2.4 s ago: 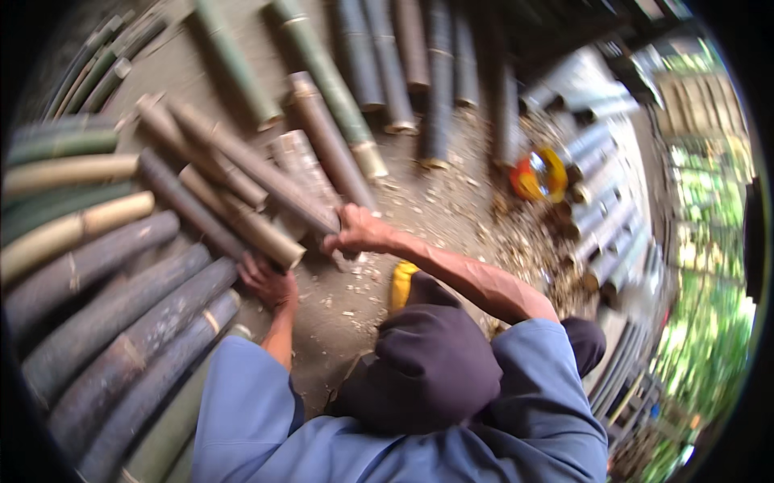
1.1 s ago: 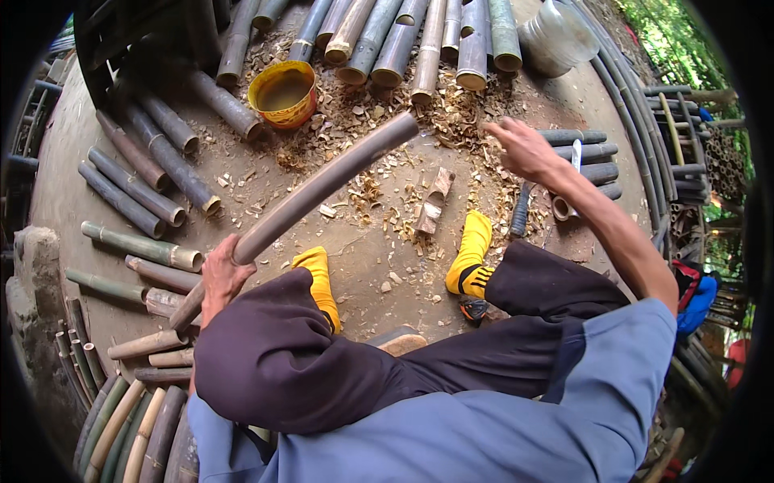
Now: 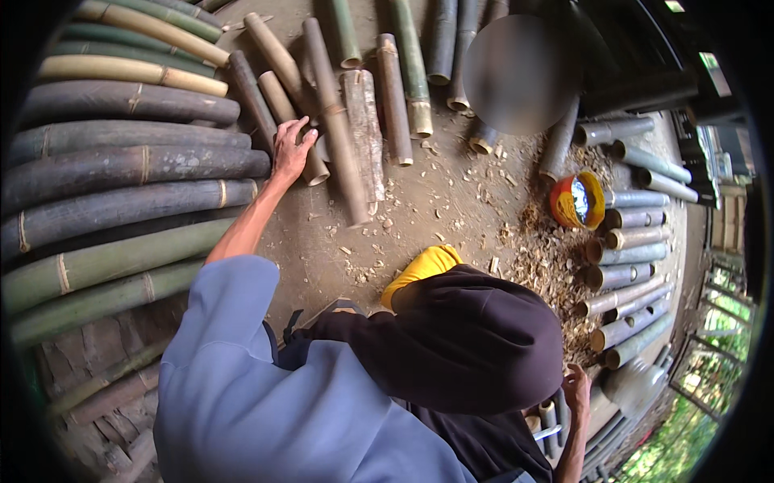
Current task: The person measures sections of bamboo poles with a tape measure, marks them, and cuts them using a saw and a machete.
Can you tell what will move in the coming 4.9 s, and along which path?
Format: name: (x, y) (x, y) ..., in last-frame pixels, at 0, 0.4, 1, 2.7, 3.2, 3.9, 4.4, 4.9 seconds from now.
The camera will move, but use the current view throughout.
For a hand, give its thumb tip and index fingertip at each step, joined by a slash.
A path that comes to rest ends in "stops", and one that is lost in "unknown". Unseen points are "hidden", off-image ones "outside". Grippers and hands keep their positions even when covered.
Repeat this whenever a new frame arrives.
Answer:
long pale bamboo pole: (155, 28) (155, 28) (155, 28) (301, 35) (538, 30) (668, 171) (691, 214) (715, 286)
left hand: (312, 135)/(301, 119) (290, 188)/(280, 176) (305, 200)/(295, 187) unknown
right hand: (565, 379)/(569, 365) (584, 255)/(579, 240) (194, 30)/(199, 21) (451, 202)/(471, 157) (536, 231)/(558, 216) (593, 284)/(610, 276) (604, 301)/(621, 280) (639, 336)/(654, 318)

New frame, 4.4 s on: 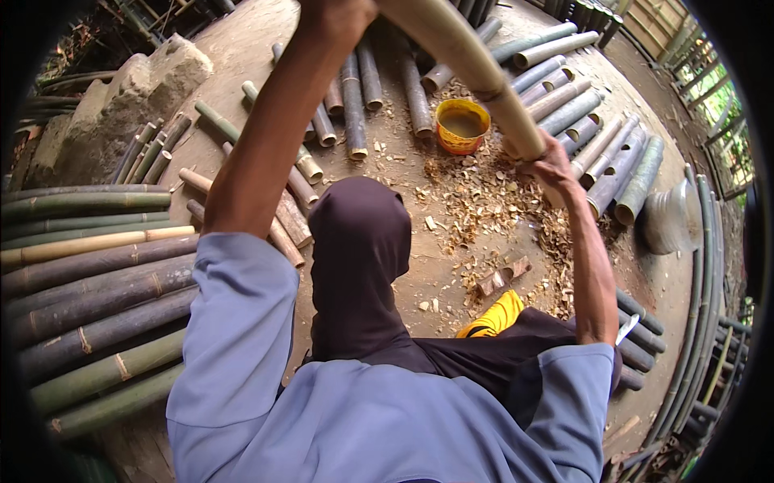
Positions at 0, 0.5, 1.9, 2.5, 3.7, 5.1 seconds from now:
long pale bamboo pole: (441, 34) (574, 38) (632, 83) (434, 175) (421, 180) (423, 199)
left hand: outside outside (684, 200)/(665, 164) (489, 177)/(487, 181) (449, 213)/(464, 203) (468, 243)/(494, 228)
right hand: (517, 165)/(518, 138) (600, 163)/(599, 136) (672, 274)/(683, 261) (588, 333)/(600, 318) (476, 276)/(492, 280) (534, 322)/(546, 302)

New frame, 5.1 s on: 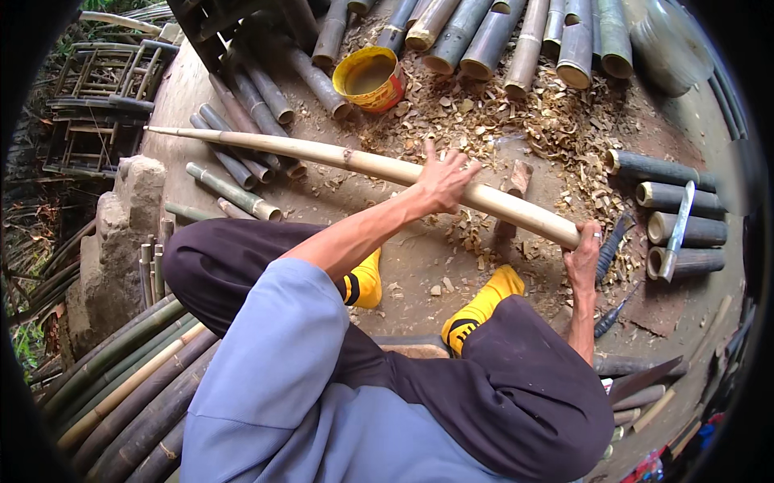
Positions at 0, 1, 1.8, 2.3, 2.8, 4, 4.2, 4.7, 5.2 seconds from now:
long pale bamboo pole: (393, 170) (425, 165) (407, 156) (409, 167) (394, 161) (405, 166) stops
dark bamboo tube with two round holes: (493, 34) (493, 34) (493, 34) (493, 34) (493, 34) (507, 78) (507, 139) stops
orange and black tape measure: (515, 346) (515, 346) (515, 346) (515, 346) hidden (520, 347) (528, 319) (544, 200) (514, 224)
left hand: (450, 197)/(472, 164) (468, 196)/(475, 169) (454, 185)/(460, 166) (454, 194)/(458, 179) (455, 192)/(462, 174) (406, 124)/(418, 81) (403, 133)/(429, 100) (540, 210)/(533, 207) (502, 230)/(512, 234)
right hand: (574, 249)/(577, 221) (583, 233)/(576, 220) (578, 220)/(572, 214) (568, 236)/(565, 233) (475, 343)/(487, 334) (503, 344)/(512, 338) (498, 344)/(509, 338) (528, 234)/(522, 234) (506, 251)/(521, 225)

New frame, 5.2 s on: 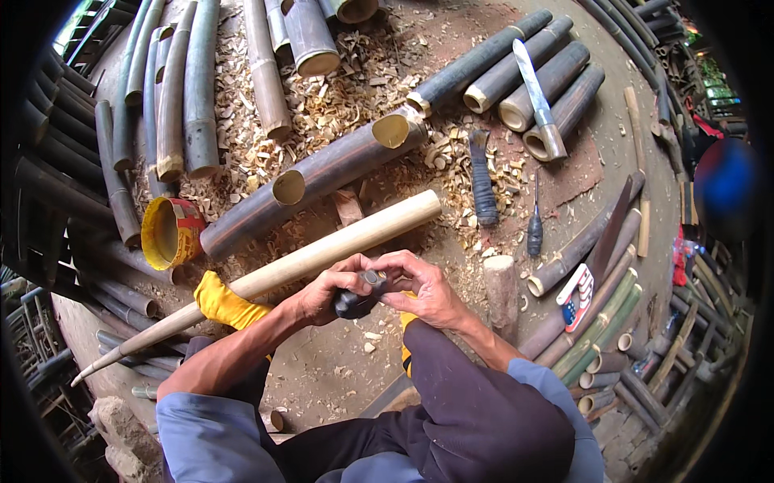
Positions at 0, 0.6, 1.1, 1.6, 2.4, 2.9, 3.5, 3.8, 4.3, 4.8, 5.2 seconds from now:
orange and black tape measure: (359, 296) (275, 231) (233, 233) (234, 221) (243, 226) stops
left hand: (362, 289)/(378, 272) (291, 237)/(285, 228) (265, 200)/(243, 203) (273, 207)/(259, 224) (273, 208)/(264, 222) (270, 208)/(263, 224) (275, 211)/(272, 222) (274, 210)/(269, 222) (276, 208)/(266, 223) stops
right hand: (383, 300)/(376, 266) (394, 223)/(393, 218) (406, 119)/(406, 117) (411, 122)/(408, 118) (419, 124)/(412, 119) stops

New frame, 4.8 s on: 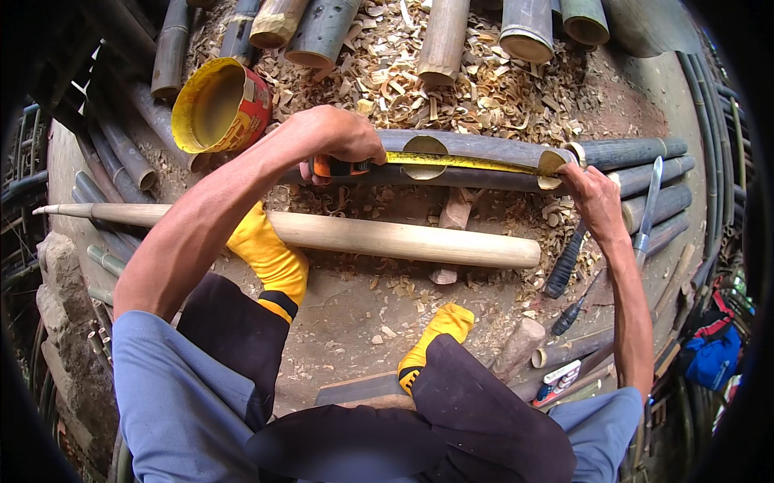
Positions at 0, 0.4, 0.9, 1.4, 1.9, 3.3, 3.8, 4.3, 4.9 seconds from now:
orange and black tape measure: (340, 165) (339, 165) (339, 166) (338, 165) (337, 166) (172, 257) (193, 254) (230, 249) (227, 232)
left hand: (381, 158)/(343, 161) (380, 156)/(347, 161) (380, 159)/(345, 164) (376, 159)/(345, 163) (378, 158)/(346, 158) (164, 215)/(183, 232) (177, 212)/(206, 225) (219, 205)/(242, 220) (208, 188)/(234, 202)
right hand: (566, 178)/(566, 172) (566, 178)/(567, 172) (565, 177)/(566, 172) (564, 178)/(565, 171) (563, 178)/(564, 170) (448, 75)/(447, 59) (504, 25)/(502, 18) (485, 108)/(485, 95) (352, 98)/(348, 84)

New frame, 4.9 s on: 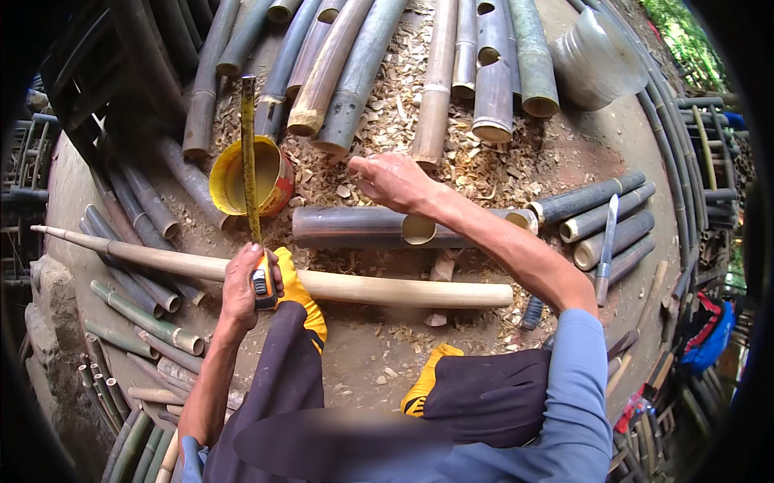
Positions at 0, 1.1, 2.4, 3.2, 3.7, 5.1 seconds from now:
orange and black tape measure: (264, 283) (357, 338) (333, 246) (341, 242) stops
left hand: (250, 246)/(269, 260) (389, 328)/(363, 331) (368, 222)/(342, 203) (374, 223)/(348, 205) stops
right hand: (360, 183)/(356, 171) (522, 341)/(522, 331) (523, 225)/(522, 221) stops

